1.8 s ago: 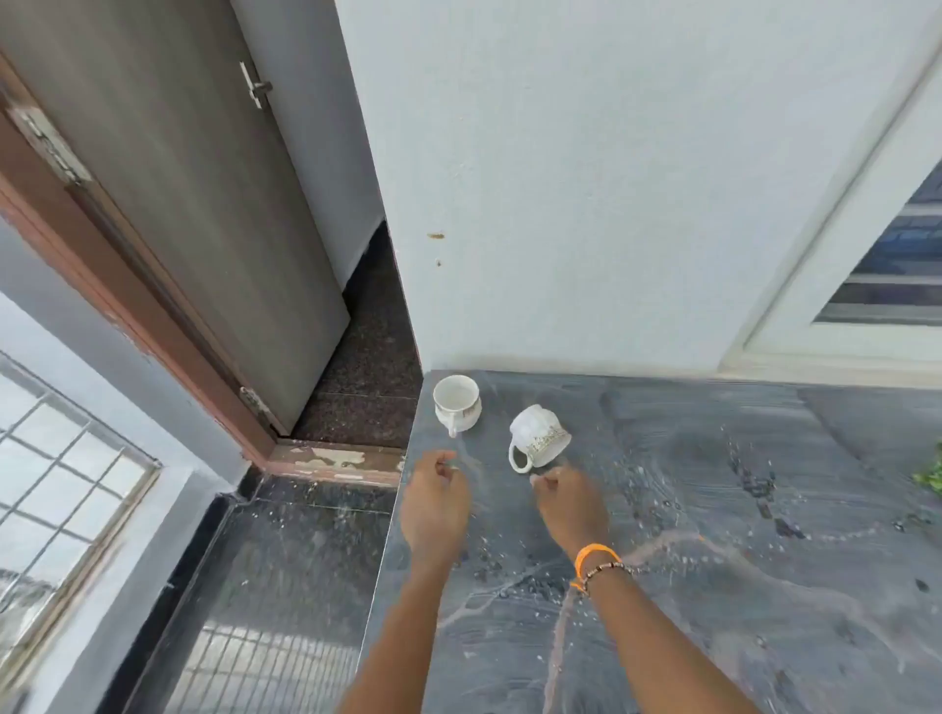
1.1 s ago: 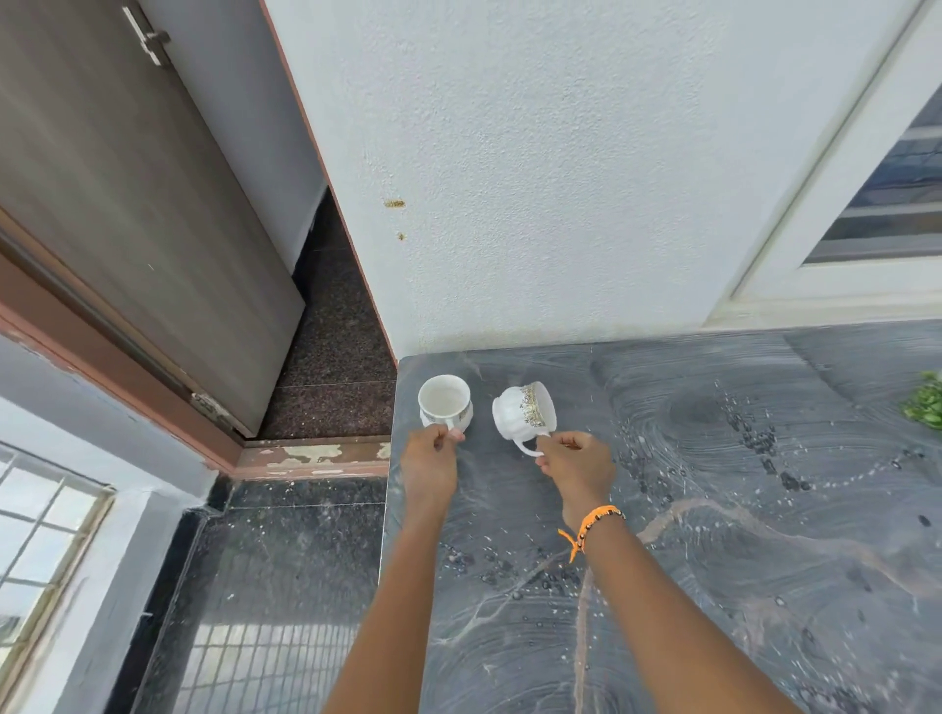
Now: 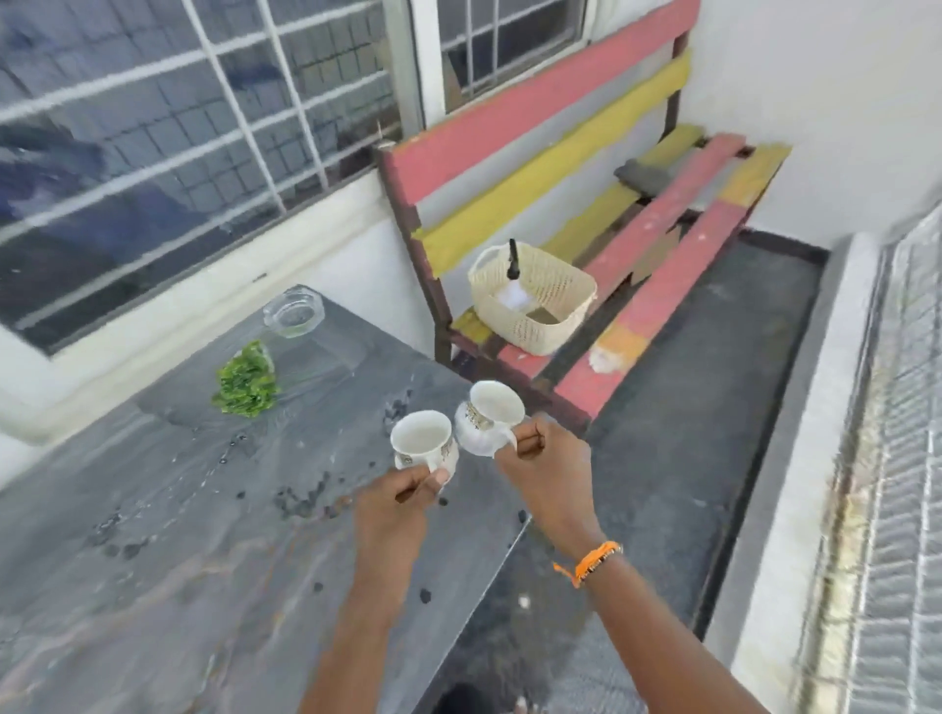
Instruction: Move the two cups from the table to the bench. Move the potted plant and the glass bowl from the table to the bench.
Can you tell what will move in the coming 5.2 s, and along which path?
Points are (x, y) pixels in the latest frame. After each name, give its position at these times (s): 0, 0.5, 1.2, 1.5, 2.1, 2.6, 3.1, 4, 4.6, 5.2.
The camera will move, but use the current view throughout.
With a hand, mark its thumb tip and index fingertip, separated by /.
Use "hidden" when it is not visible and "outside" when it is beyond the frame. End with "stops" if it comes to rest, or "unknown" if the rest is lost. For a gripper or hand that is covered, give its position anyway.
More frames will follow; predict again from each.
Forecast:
white teacup with gold pattern: (424, 445) (605, 334) (604, 347) (592, 355) (593, 368) stops
white teacup with gold pattern: (489, 417) (648, 326) (621, 337) (609, 340) (607, 348) stops
small green plant in white pot: (247, 380) (247, 380) (247, 380) (247, 380) (247, 380) (247, 380) (247, 380) (225, 379) (228, 339) (268, 341)
left hand: (443, 471)/(439, 497) (616, 354)/(613, 367) (613, 365)/(617, 375) (604, 371)/(603, 378) (613, 383)/(609, 387) (578, 375)/(582, 371) (443, 384)/(444, 370) (260, 355)/(256, 390) (271, 350)/(233, 367) (298, 367)/(267, 366)
right hand: (502, 447)/(509, 453) (650, 348)/(660, 352) (634, 353)/(636, 350) (625, 354)/(625, 351) (626, 354)/(626, 352) (594, 351)/(593, 355) (450, 359)/(453, 359) (316, 322)/(299, 321) (304, 318)/(302, 323) (318, 312)/(329, 305)

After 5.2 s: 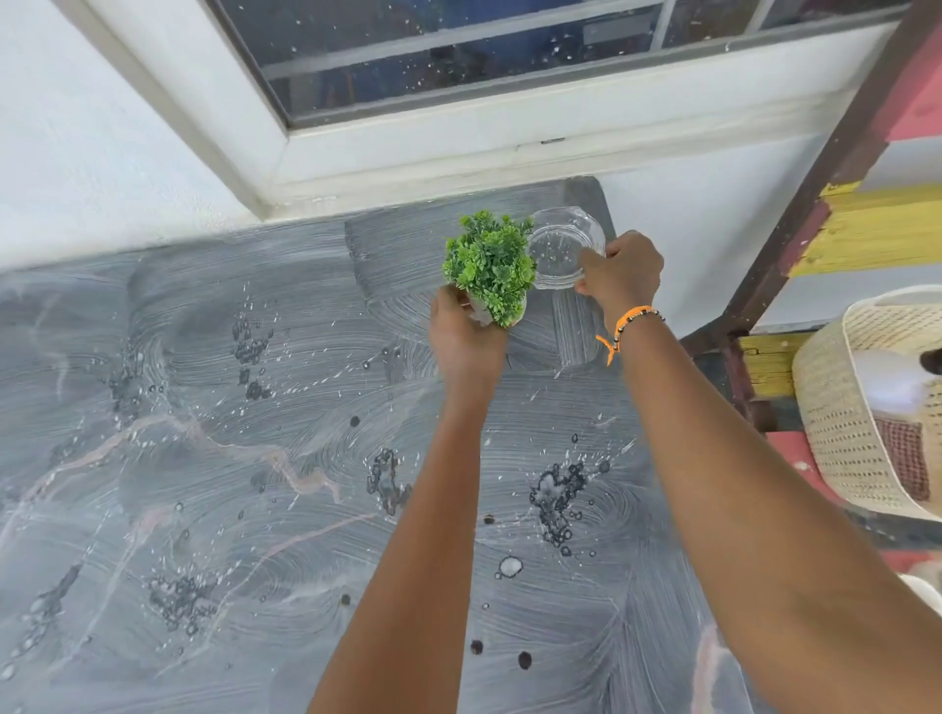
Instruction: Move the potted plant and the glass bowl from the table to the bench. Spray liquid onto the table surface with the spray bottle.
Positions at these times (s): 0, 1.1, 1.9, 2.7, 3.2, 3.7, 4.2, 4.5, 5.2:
small green plant in white pot: (490, 268) outside outside stops
clear glass bowl: (562, 246) outside outside outside outside outside outside outside hidden
white spray bottle with black trigger: (898, 378) (898, 378) (898, 378) (898, 378) (898, 378) (888, 376) outside outside outside
left hand: (503, 319)/(472, 292) outside outside outside outside outside outside outside outside
right hand: (583, 253)/(604, 256) outside outside outside outside (924, 370)/(923, 357) outside outside outside

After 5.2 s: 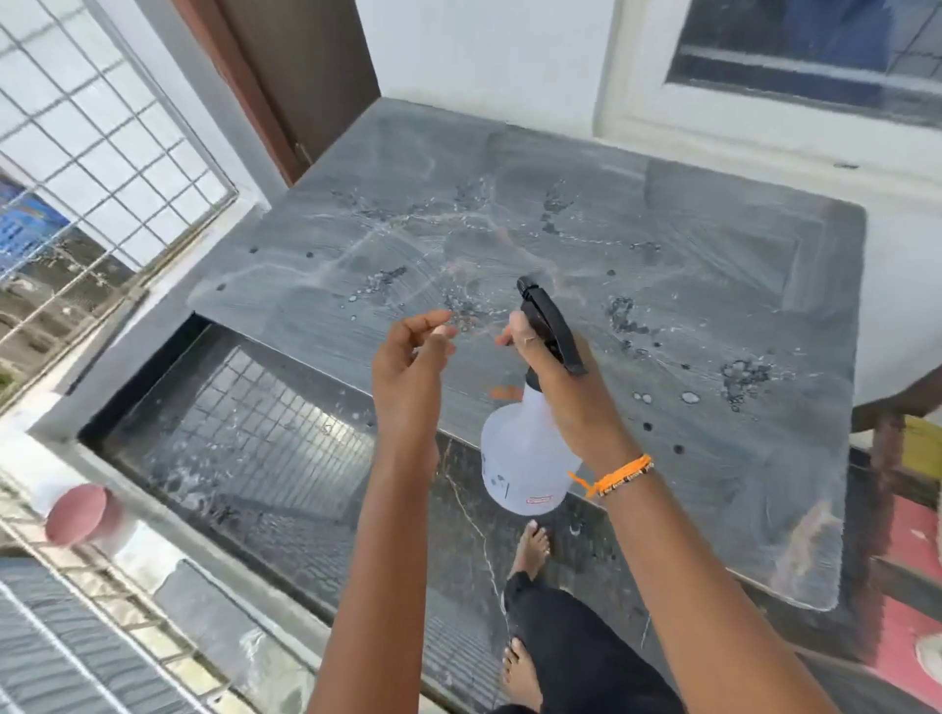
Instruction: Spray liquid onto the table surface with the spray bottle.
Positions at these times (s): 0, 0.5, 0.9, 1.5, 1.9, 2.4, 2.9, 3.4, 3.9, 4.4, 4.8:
white spray bottle with black trigger: (531, 431) (438, 273) (394, 253) (447, 259) (504, 275) (634, 334) (625, 376) (382, 400) (331, 409) (414, 463) (511, 560)
left hand: (444, 331)/(453, 317) (366, 203)/(373, 196) (351, 191)/(358, 185) (411, 207)/(419, 209) (463, 231)/(472, 231) (562, 292)/(568, 294) (524, 308)/(538, 305) (354, 341)/(349, 308) (298, 383)/(311, 354) (375, 416)/(404, 383) (460, 450)/(498, 420)
right hand: (511, 318)/(503, 346) (404, 163)/(411, 197) (395, 158)/(388, 178) (484, 166)/(469, 178) (558, 192)/(541, 193) (704, 249)/(696, 255) (716, 297)/(701, 308) (376, 295)/(371, 304) (333, 309)/(325, 318) (447, 361)/(434, 368) (549, 446)/(546, 456)

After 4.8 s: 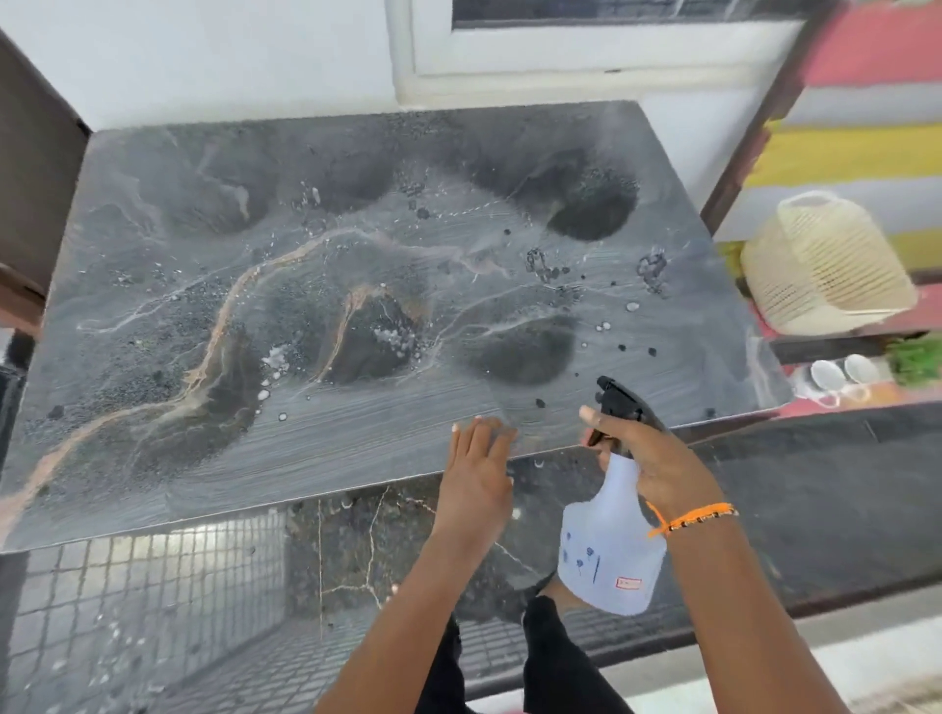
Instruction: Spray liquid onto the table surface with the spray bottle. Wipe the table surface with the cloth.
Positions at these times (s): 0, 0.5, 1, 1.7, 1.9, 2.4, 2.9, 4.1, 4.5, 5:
white spray bottle with black trigger: (614, 526) (809, 494) outside (869, 222) (820, 235) (803, 244) (803, 244) hidden hidden hidden
red checkered cloth: hidden (815, 293) (815, 293) (815, 293) (815, 293) (809, 287) (841, 264) (495, 425) (307, 347) (188, 263)
left hand: (497, 468)/(513, 418) (677, 425)/(672, 378) (847, 328)/(854, 303) (847, 254)/(845, 239) (831, 251)/(827, 238) (818, 264)/(814, 253) (824, 260)/(824, 248) (429, 386)/(460, 381) (247, 344)/(274, 341) (161, 311)/(169, 309)
right hand: (580, 411)/(588, 421) (767, 380)/(782, 392) outside (870, 215)/(895, 197) (836, 234)/(829, 220) (814, 286)/(812, 278) (830, 278)/(841, 274) (495, 408)/(466, 399) (308, 334)/(282, 323) (211, 239)/(225, 230)

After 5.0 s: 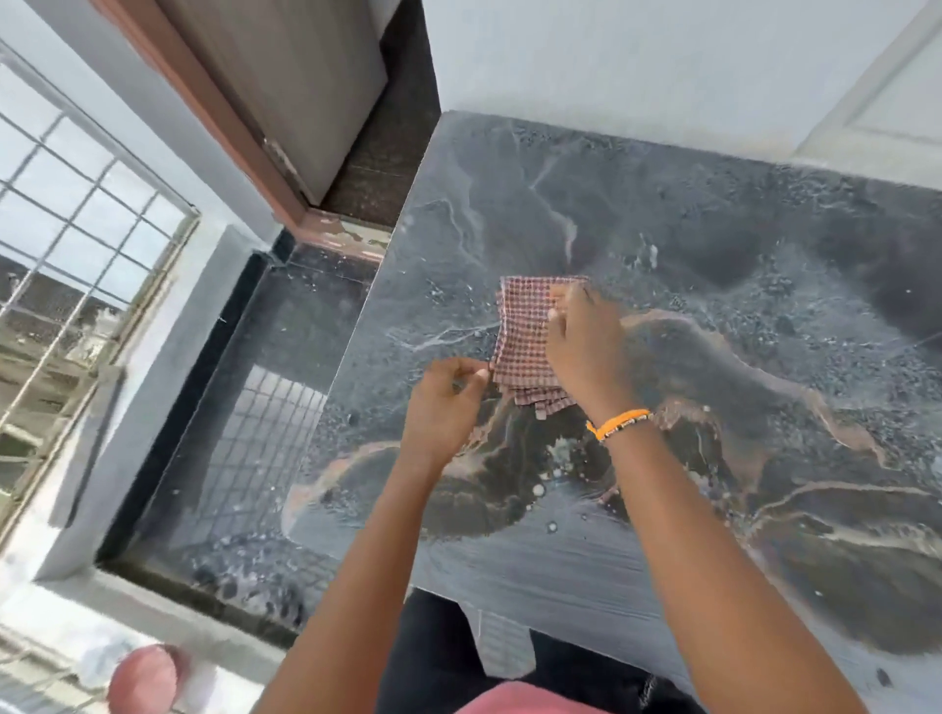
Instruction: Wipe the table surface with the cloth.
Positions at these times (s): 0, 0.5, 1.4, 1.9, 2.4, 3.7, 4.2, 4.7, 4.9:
red checkered cloth: (536, 342) (397, 318) (422, 231) (551, 222) (466, 134) (679, 300) (501, 311) (892, 401) (909, 455)
left hand: (479, 370)/(489, 373) (330, 376)/(316, 315) (382, 320)/(366, 266) (418, 283)/(392, 234) (437, 275)/(412, 219) (470, 338)/(450, 279) (457, 308)/(442, 276) (689, 411)/(673, 347) (692, 414)/(676, 349)
right hand: (553, 305)/(562, 290) (369, 330)/(384, 291) (387, 249)/(388, 212) (544, 234)/(572, 198) (440, 145)/(444, 116) (656, 306)/(679, 270) (461, 324)/(470, 284) (824, 397)/(845, 357) (826, 437)/(865, 397)

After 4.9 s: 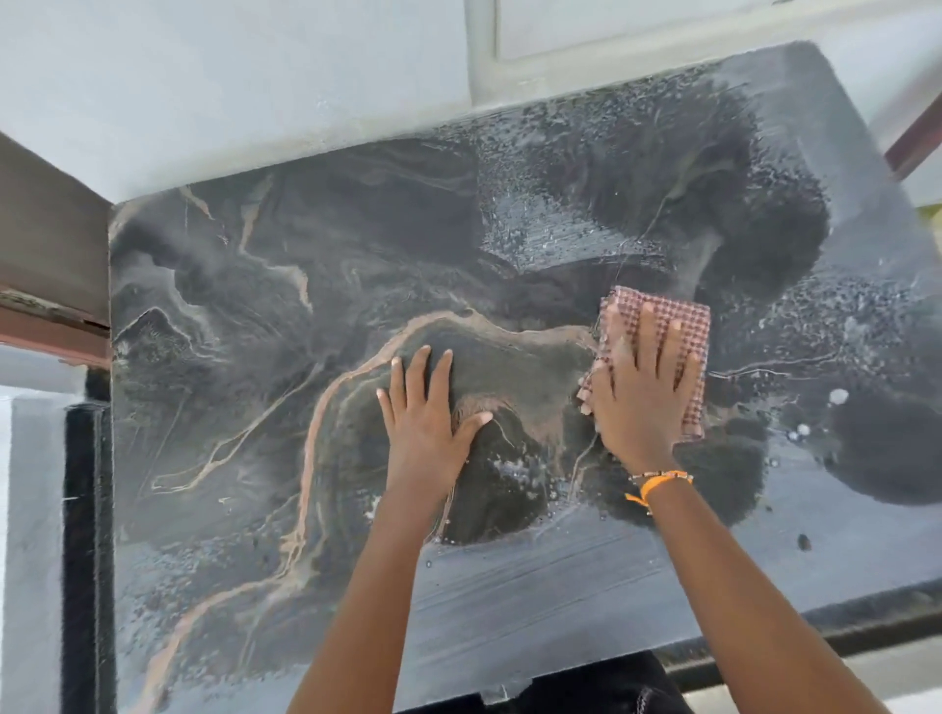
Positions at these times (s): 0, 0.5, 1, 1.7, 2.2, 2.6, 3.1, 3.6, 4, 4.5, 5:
red checkered cloth: (649, 364) (598, 217) (481, 251) (466, 202) (598, 135) (605, 163) (425, 176) (691, 179) (498, 305) (709, 325) (747, 301)
left hand: (485, 405)/(445, 349) (490, 357)/(450, 309) (491, 347)/(435, 304) (488, 334)/(433, 281) (537, 336)/(478, 270) (532, 333)/(472, 271) (502, 353)/(448, 294) (520, 356)/(462, 293) (514, 409)/(438, 340) (563, 432)/(490, 347) (657, 364)/(608, 306)
right hand: (603, 364)/(618, 311) (564, 233)/(551, 191) (446, 278)/(426, 235) (427, 218)/(420, 167) (562, 142)/(554, 103) (559, 163)/(568, 119) (394, 197)/(376, 154) (645, 172)/(674, 130) (473, 340)/(454, 291) (660, 322)/(686, 272) (713, 330)/(703, 278)

